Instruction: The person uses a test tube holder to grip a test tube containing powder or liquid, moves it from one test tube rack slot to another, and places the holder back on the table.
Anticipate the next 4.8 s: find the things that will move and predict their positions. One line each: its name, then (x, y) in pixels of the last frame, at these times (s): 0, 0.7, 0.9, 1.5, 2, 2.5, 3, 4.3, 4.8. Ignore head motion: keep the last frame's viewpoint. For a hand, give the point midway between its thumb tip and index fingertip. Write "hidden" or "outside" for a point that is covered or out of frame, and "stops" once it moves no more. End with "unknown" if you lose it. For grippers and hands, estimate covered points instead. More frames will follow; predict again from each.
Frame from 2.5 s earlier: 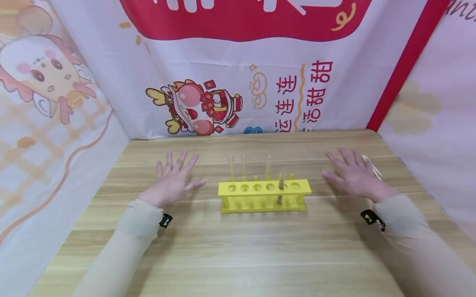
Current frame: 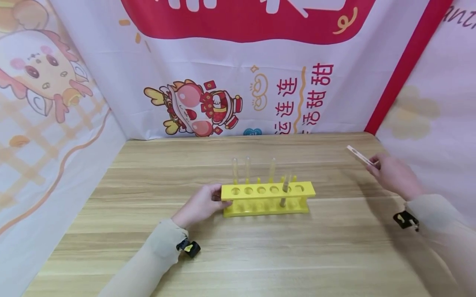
wooden test tube holder clamp: (365, 159) (337, 171) (332, 169) (317, 171) (308, 169) (304, 171) (301, 176) (299, 187) (300, 186)
right hand: (362, 167) (336, 181) (333, 182) (321, 181) (316, 177) (311, 179) (305, 183) (303, 192) (303, 188)

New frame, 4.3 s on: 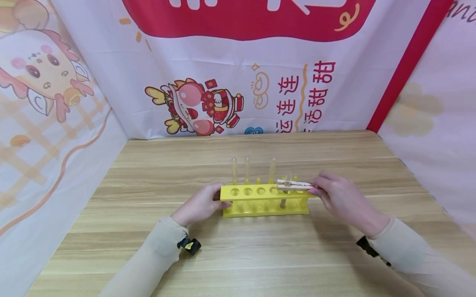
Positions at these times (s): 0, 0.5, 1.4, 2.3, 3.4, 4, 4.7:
wooden test tube holder clamp: (301, 186) (302, 184) (309, 167) (310, 149) (304, 150) (300, 153) (296, 156)
glass test tube with gray powder: (286, 187) (286, 187) (291, 175) (291, 158) (286, 157) (282, 159) (280, 162)
right hand: (305, 190) (305, 187) (312, 172) (317, 152) (311, 152) (307, 156) (302, 159)

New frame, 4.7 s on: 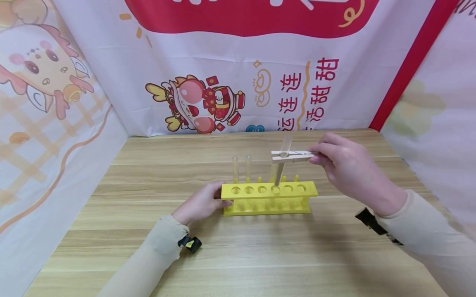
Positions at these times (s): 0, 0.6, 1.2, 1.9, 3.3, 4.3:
wooden test tube holder clamp: (299, 155) (297, 157) (296, 161) (294, 167) (290, 182) (290, 183)
glass test tube with gray powder: (283, 161) (281, 164) (280, 167) (278, 174) (276, 187) (275, 188)
right hand: (305, 158) (302, 160) (301, 164) (298, 172) (294, 184) (293, 185)

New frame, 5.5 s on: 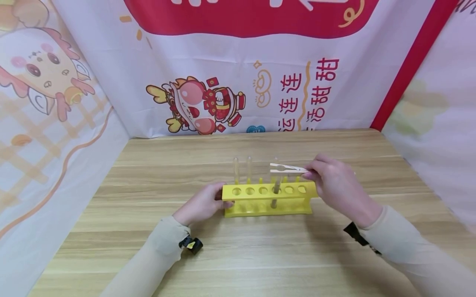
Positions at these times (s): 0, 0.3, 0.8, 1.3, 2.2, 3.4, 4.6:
wooden test tube holder clamp: (295, 169) (295, 165) (303, 155) (318, 144) (342, 150) (348, 166) (345, 168)
right hand: (299, 174) (300, 169) (309, 160) (320, 151) (339, 159) (348, 177) (341, 178)

